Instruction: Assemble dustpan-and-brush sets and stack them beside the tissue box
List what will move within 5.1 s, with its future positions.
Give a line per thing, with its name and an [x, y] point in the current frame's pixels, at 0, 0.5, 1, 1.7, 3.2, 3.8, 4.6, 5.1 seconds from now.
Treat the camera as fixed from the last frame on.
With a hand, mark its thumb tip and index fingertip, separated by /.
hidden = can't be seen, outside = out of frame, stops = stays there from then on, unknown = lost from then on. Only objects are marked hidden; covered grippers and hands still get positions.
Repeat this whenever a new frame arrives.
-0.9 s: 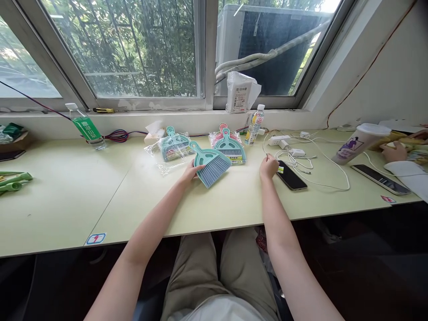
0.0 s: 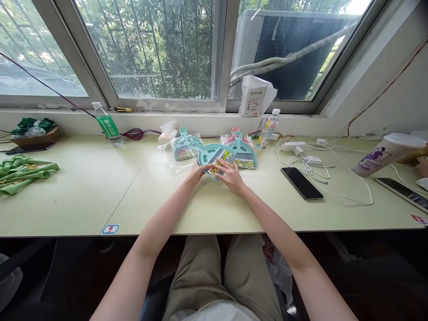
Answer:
teal dustpan-and-brush set: [215, 160] [216, 158] [219, 161] [221, 163] [216, 167] [222, 162] [222, 160] [227, 156]
yellow printed label card: [219, 162] [219, 162] [224, 166] [225, 165] [220, 169] [227, 163] [227, 161] [232, 160]
clear plastic bag: [180, 165] [180, 165] [180, 165] [181, 163] [193, 147] [200, 146] [201, 139] [216, 139]
left hand: [213, 165]/[208, 155] [214, 164]/[208, 154] [218, 167]/[212, 154] [195, 163]/[195, 163] [189, 159]/[194, 148] [204, 161]/[209, 153] [197, 156]/[191, 147] [212, 167]/[217, 160]
right hand: [216, 173]/[212, 164] [223, 166]/[229, 152] [225, 165]/[228, 162] [227, 165]/[230, 161] [223, 168]/[226, 163] [228, 165]/[232, 161] [229, 164]/[232, 160] [233, 162]/[237, 160]

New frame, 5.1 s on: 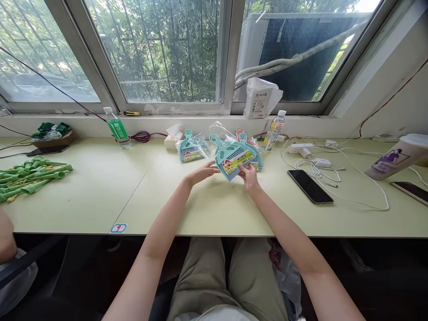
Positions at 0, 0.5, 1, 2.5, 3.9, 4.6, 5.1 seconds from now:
clear plastic bag: [221, 141] [220, 143] [222, 150] [230, 155] stops
left hand: [217, 169]/[222, 161] [215, 161]/[217, 156] [224, 166]/[227, 164] [216, 159]/[226, 158] [227, 167]/[224, 161] stops

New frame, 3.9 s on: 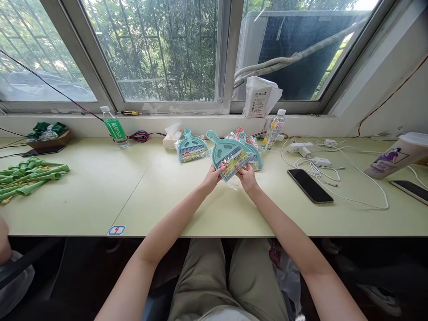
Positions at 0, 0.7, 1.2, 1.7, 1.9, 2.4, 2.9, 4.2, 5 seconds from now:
teal dustpan-and-brush set: [229, 156] [229, 156] [230, 155] [230, 156] [230, 156] [226, 154] [218, 155] [224, 158] [231, 156]
yellow printed label card: [233, 162] [233, 162] [234, 162] [234, 162] [234, 162] [231, 161] [220, 161] [226, 165] [232, 164]
clear plastic bag: [229, 159] [229, 158] [230, 157] [230, 158] [230, 158] [226, 157] [218, 156] [224, 160] [231, 158]
left hand: [227, 166]/[224, 160] [228, 169]/[222, 162] [227, 168]/[222, 159] [228, 168]/[222, 160] [228, 168]/[222, 160] [224, 167]/[218, 157] [209, 162]/[212, 160] [218, 170]/[218, 166] [222, 175]/[221, 159]
right hand: [236, 164]/[239, 159] [236, 165]/[240, 160] [236, 164]/[240, 159] [237, 164]/[240, 159] [237, 164]/[241, 159] [239, 160]/[239, 160] [245, 161]/[245, 152] [243, 160]/[247, 150] [247, 161]/[249, 152]

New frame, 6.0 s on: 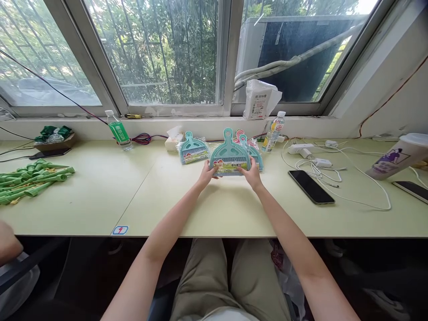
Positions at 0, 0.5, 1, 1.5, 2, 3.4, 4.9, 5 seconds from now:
teal dustpan-and-brush set: [229, 157] [227, 157] [243, 172] [249, 160] [248, 158] [242, 151] [242, 146] [243, 145]
yellow printed label card: [229, 166] [227, 167] [243, 181] [249, 169] [248, 166] [243, 160] [242, 153] [242, 152]
clear plastic bag: [229, 159] [227, 159] [243, 174] [249, 162] [248, 159] [242, 153] [242, 147] [243, 147]
stack of bagged teal and pink dustpan sets: [250, 150] [250, 150] [250, 150] [250, 150] [250, 150] [250, 150] [243, 133] [244, 132]
left hand: [221, 165]/[214, 164] [221, 167]/[211, 164] [236, 181]/[233, 172] [236, 182]/[233, 172] [236, 185]/[233, 173] [239, 172]/[237, 159] unknown
right hand: [236, 166]/[246, 153] [237, 166]/[242, 154] [253, 185]/[254, 174] [257, 167]/[261, 163] [257, 164]/[261, 161] [254, 160]/[263, 156] [250, 150]/[252, 146] [250, 151]/[252, 146]

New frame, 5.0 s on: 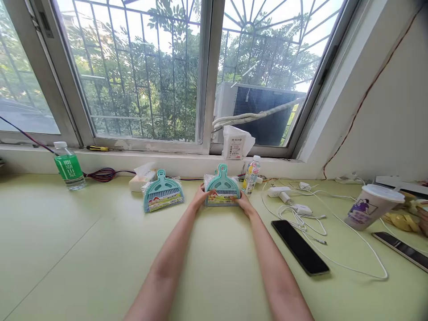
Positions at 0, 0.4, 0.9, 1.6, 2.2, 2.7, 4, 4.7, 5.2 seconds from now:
teal dustpan-and-brush set: [222, 189] [220, 188] [216, 180] [216, 179] [216, 180] [216, 183] [216, 185] stops
yellow printed label card: [222, 197] [218, 196] [216, 188] [216, 189] [215, 190] [216, 193] [213, 195] [210, 195] [215, 198]
clear plastic bag: [222, 191] [220, 190] [216, 182] [216, 181] [216, 182] [216, 185] [216, 186] [215, 186] [215, 190]
stack of bagged teal and pink dustpan sets: [219, 183] [217, 176] [212, 170] [214, 170] [213, 171] [214, 175] stops
bagged teal dustpan-and-brush set: [163, 193] [163, 193] [163, 193] [163, 193] [163, 193] [165, 194] [170, 207] [170, 207] [174, 207]
left hand: [214, 190]/[206, 183] [211, 194]/[204, 179] [209, 184]/[203, 175] [206, 178]/[196, 175] [202, 183]/[194, 177] [178, 206]/[175, 195] [178, 218]/[181, 211] [175, 214]/[178, 208] [159, 211]/[148, 205]
right hand: [230, 197]/[233, 190] [227, 197]/[233, 183] [222, 188]/[228, 176] [224, 183]/[229, 176] [226, 186]/[234, 178] [228, 204]/[231, 193] [213, 191]/[216, 180] [213, 190]/[217, 180] [206, 221]/[206, 212]

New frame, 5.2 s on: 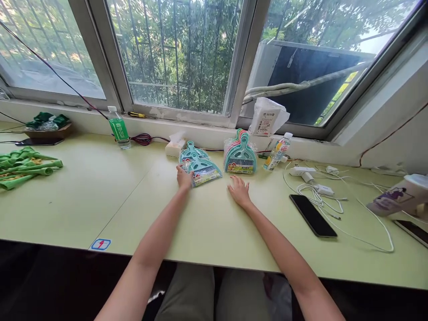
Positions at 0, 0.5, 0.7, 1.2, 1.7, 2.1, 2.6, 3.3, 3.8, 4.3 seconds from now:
teal dustpan-and-brush set: [241, 159] [243, 159] [243, 159] [243, 157] [243, 159] [262, 188] stops
yellow printed label card: [240, 168] [242, 167] [241, 168] [241, 166] [242, 168] [263, 196] stops
clear plastic bag: [241, 160] [242, 161] [242, 161] [243, 159] [243, 161] [262, 190] stops
bagged teal dustpan-and-brush set: [203, 170] [204, 171] [205, 171] [205, 172] [205, 171] [212, 171] [211, 174] [213, 173] [218, 171] [221, 173]
left hand: [192, 172]/[183, 166] [192, 172]/[186, 168] [192, 172]/[187, 168] [192, 172]/[187, 168] [195, 173]/[186, 166] [200, 173]/[199, 167] [203, 171]/[205, 169] [195, 167]/[204, 170] [198, 168]/[206, 167] [199, 167]/[206, 166]
right hand: [231, 185]/[230, 178] [235, 178]/[238, 171] [237, 176]/[239, 169] [238, 175]/[238, 168] [238, 178]/[236, 173] [228, 180]/[227, 178] [223, 185]/[220, 181] [224, 180]/[223, 184] [229, 178]/[231, 179] [228, 178]/[235, 173]

